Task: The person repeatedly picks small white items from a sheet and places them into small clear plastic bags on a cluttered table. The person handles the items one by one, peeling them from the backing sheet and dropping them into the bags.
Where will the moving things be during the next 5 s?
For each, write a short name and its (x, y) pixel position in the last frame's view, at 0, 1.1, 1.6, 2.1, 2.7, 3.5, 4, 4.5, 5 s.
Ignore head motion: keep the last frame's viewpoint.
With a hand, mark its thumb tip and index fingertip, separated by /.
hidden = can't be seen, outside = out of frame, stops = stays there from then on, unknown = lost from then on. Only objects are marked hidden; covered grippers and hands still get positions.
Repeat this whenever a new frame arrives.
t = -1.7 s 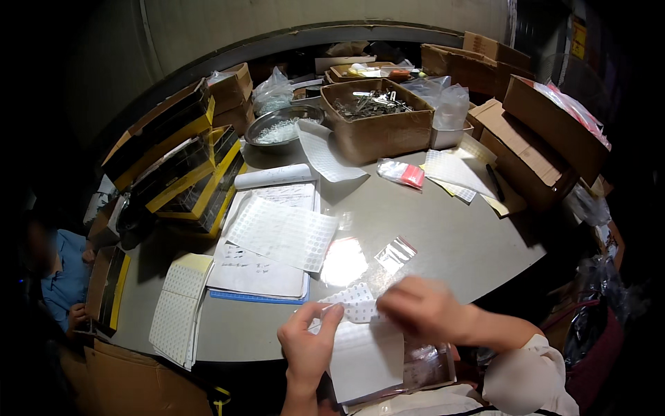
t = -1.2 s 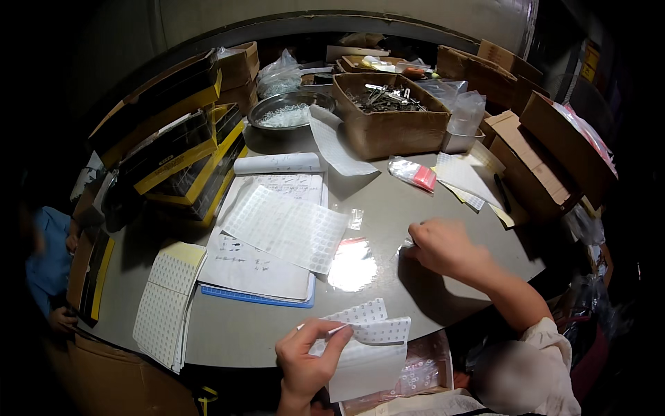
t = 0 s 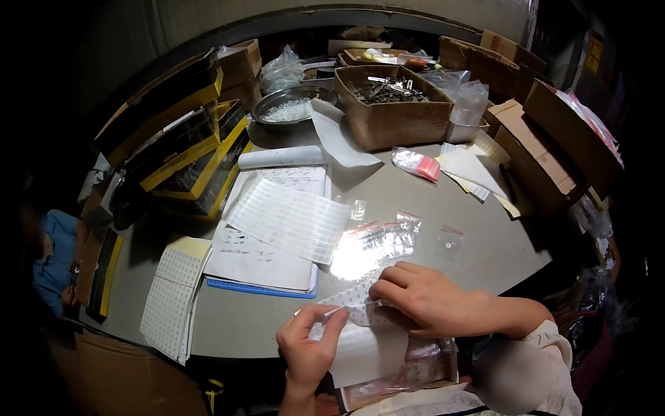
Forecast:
right hand: (390, 313)/(381, 298) (394, 239)/(391, 234) (410, 237)/(400, 221) (393, 242)/(396, 231) (378, 322)/(362, 308) (409, 234)/(412, 221) (398, 226)/(400, 213) (362, 314)/(355, 297) (378, 263)/(363, 249)

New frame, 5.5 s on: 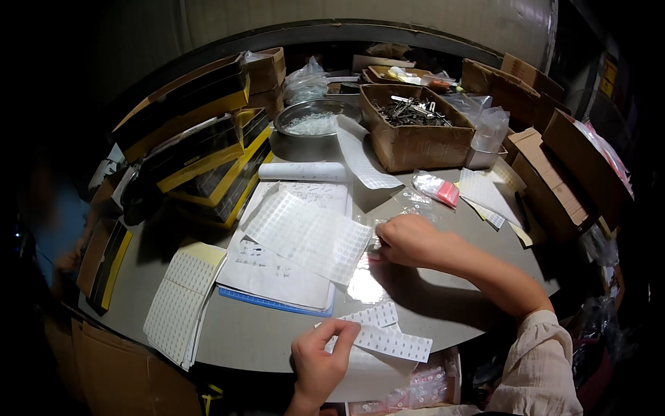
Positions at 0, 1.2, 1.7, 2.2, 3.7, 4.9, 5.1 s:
white sticker sheet with peeled strips: (378, 354) (377, 352) (376, 370) (383, 355) stops
small clear zip bag: hidden hidden hidden (403, 283) (420, 283) stops
left hand: (353, 328)/(350, 327) (354, 326)/(352, 324) (348, 323)/(350, 321) (355, 327)/(353, 325) (339, 318)/(337, 322) (349, 333)/(348, 332) (355, 340)/(356, 337)
right hand: (383, 255)/(388, 243) (400, 225)/(403, 216) (377, 333)/(366, 318) (417, 296)/(413, 290) (433, 344)/(425, 334) (431, 287)/(444, 253) (422, 307)/(419, 289)

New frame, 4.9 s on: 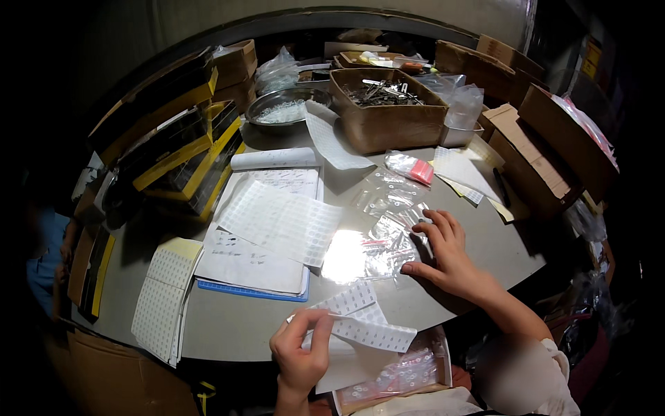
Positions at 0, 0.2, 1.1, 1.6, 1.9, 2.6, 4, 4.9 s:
white sticker sheet with peeled strips: (359, 339) (361, 344) (355, 347) (354, 347) (355, 345) (357, 344) (362, 363) (361, 355)
small clear zip bag: (443, 244) (443, 244) (445, 245) (450, 267) (450, 267) (450, 267) hidden hidden
small clear zip bag: (382, 260) (382, 260) (382, 260) (382, 260) (382, 260) (406, 279) hidden hidden
left hand: (324, 318)/(324, 318) (331, 325)/(332, 322) (329, 322)/(327, 320) (323, 323)/(323, 321) (325, 323)/(325, 319) (324, 322)/(324, 318) (330, 344)/(331, 338) (297, 328)/(295, 314)
right hand: (407, 267)/(419, 232) (397, 287)/(393, 269) (446, 247)/(446, 244) (430, 252)/(432, 240) (407, 240)/(410, 229) (412, 289)/(399, 279) (385, 331)/(375, 316) (340, 329)/(336, 321)

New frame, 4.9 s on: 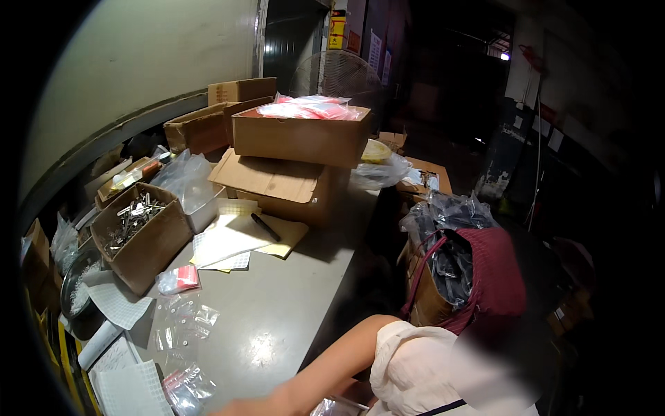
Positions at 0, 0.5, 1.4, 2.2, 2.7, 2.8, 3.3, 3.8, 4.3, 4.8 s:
small clear zip bag: (204, 318) (208, 320) (195, 339) (192, 373) (199, 403) stops
small clear zip bag: hidden hidden hidden (189, 308) (188, 307) (190, 310) (214, 346) (207, 362) (200, 372) (200, 372)
right hand: outside (202, 311)/(201, 309) (223, 321)/(226, 318) (243, 340)/(233, 333) (211, 303)/(206, 293) (212, 308)/(207, 297) (237, 335)/(223, 319) (238, 333)/(231, 327) (235, 342)/(229, 331) (232, 318)/(230, 312)

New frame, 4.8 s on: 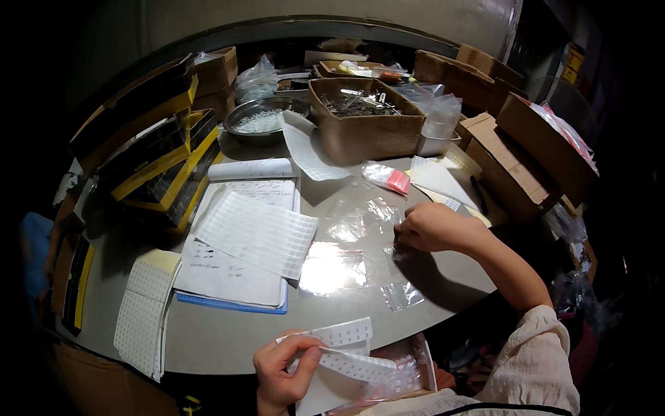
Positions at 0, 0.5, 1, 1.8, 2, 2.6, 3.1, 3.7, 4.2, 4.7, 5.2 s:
white sticker sheet with peeled strips: (343, 364) (344, 361) (343, 362) (338, 356) (340, 360) (340, 352) (339, 351) (342, 352) (342, 355) (341, 365) (347, 355)
small clear zip bag: (382, 211) (390, 227) (394, 245) stops
small clear zip bag: hidden hidden hidden (380, 203) (380, 203) (377, 203) (376, 201) (370, 191) (412, 227) stops
left hand: (314, 350)/(316, 346) (312, 346)/(317, 341) (316, 347)/(320, 342) (319, 336)/(320, 333) (314, 338)/(312, 335) (312, 334)/(313, 332) (307, 336)/(309, 335) (313, 339)/(314, 336) (322, 336)/(318, 334) (316, 339)/(317, 331) (320, 333)/(319, 332)
right hand: (407, 239)/(405, 232) (387, 228)/(387, 217) (397, 246)/(393, 218) (348, 321)/(331, 301) (342, 330)/(326, 310) (379, 204)/(381, 205) (375, 197)/(384, 192) (372, 199)/(382, 193) (328, 312)/(329, 295) (333, 334)/(318, 319) (355, 206)/(356, 200)

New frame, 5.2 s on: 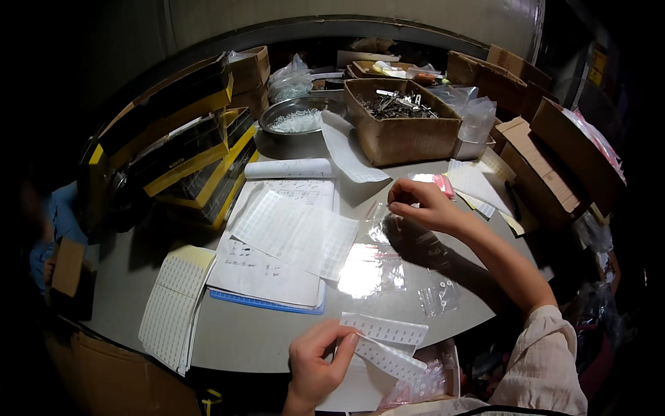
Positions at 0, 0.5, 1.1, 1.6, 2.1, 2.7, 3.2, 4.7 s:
white sticker sheet with peeled strips: (378, 358) (379, 356) (378, 355) (377, 356) (372, 355) (370, 356) (367, 362) (273, 382)
small clear zip bag: (387, 224) (393, 207) (381, 221) (420, 211) (420, 211) (418, 207) (416, 237) hidden
left hand: (353, 336)/(353, 334) (349, 340)/(351, 335) (349, 340)/(351, 337) (347, 341)/(350, 340) (343, 340)/(345, 337) (338, 337)/(339, 338) (333, 347)/(335, 346) (227, 349)/(239, 333)
right hand: (391, 209)/(393, 203) (401, 205)/(403, 201) (380, 229)/(378, 218) (442, 245)/(445, 234) (443, 242)/(436, 227) (420, 224)/(412, 199) (438, 289)/(420, 244) (460, 376)/(432, 371)

